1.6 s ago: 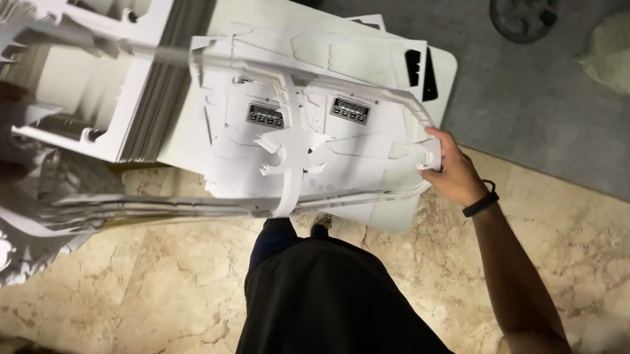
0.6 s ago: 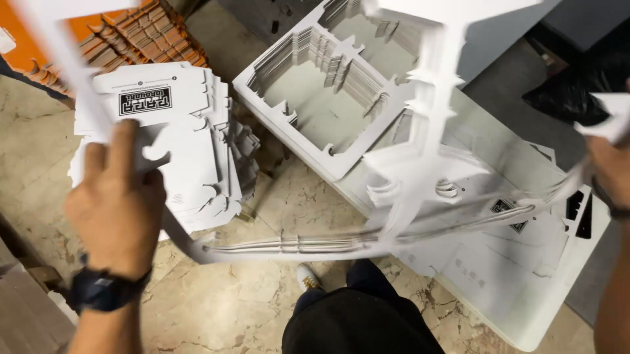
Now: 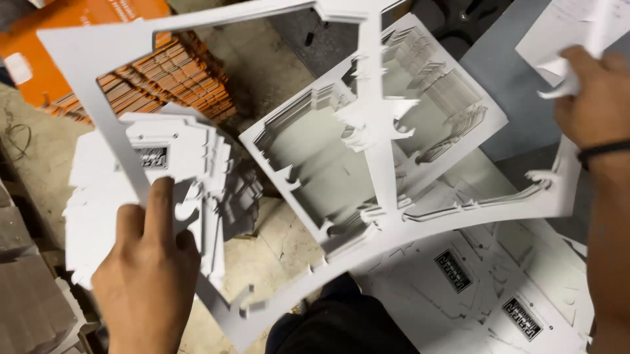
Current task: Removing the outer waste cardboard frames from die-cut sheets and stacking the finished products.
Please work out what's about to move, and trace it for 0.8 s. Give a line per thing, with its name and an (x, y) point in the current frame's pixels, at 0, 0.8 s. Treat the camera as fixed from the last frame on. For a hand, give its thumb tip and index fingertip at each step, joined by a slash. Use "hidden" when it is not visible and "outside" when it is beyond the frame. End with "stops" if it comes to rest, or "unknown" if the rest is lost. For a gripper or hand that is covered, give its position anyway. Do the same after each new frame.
white cardboard waste frame bundle: (377, 123) (365, 108)
left hand: (165, 237)/(166, 185) (264, 214)/(261, 158)
right hand: (572, 98)/(561, 55) (466, 63)/(440, 53)

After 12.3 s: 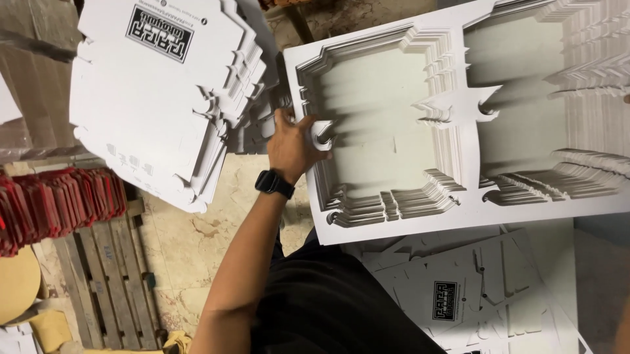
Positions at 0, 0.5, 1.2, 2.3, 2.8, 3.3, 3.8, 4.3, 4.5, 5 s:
white cardboard waste frame bundle: (463, 105) (459, 108) (450, 110) (432, 103) (437, 111) (441, 112) (446, 113) (460, 101) (455, 112) (456, 110)
left hand: (326, 158)/(317, 120) (328, 160)/(318, 120) (306, 149)/(309, 142) (314, 156)/(319, 124) (301, 153)/(313, 117) (304, 136)/(316, 128) (299, 146)/(315, 139) (323, 150)/(329, 129) (322, 158)/(327, 128) (320, 161)/(320, 127)

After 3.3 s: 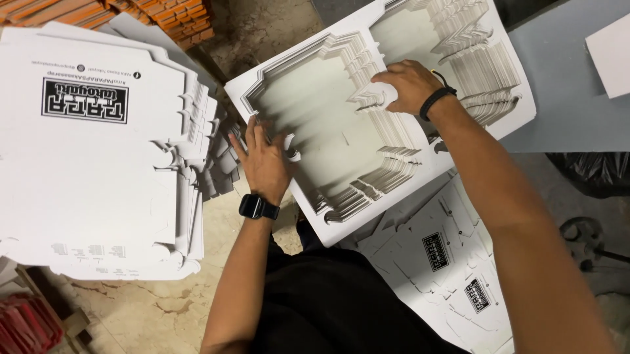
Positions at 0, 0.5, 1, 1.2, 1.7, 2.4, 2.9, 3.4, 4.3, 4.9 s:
white cardboard waste frame bundle: (384, 93) (389, 93) (396, 80) (392, 91) stops
left hand: (276, 154)/(285, 142) (277, 165)/(288, 153) (300, 160)/(299, 138) (300, 168)/(296, 139) (298, 172)/(286, 141) stops
right hand: (389, 109)/(374, 80) (387, 110)/(375, 83) (512, 46)/(491, 14) (505, 58)/(487, 15) (497, 53)/(492, 23) (499, 50)/(482, 26) (507, 44)/(483, 24) (547, 71)/(517, 58) (532, 100)/(524, 94) (524, 97)/(513, 91)

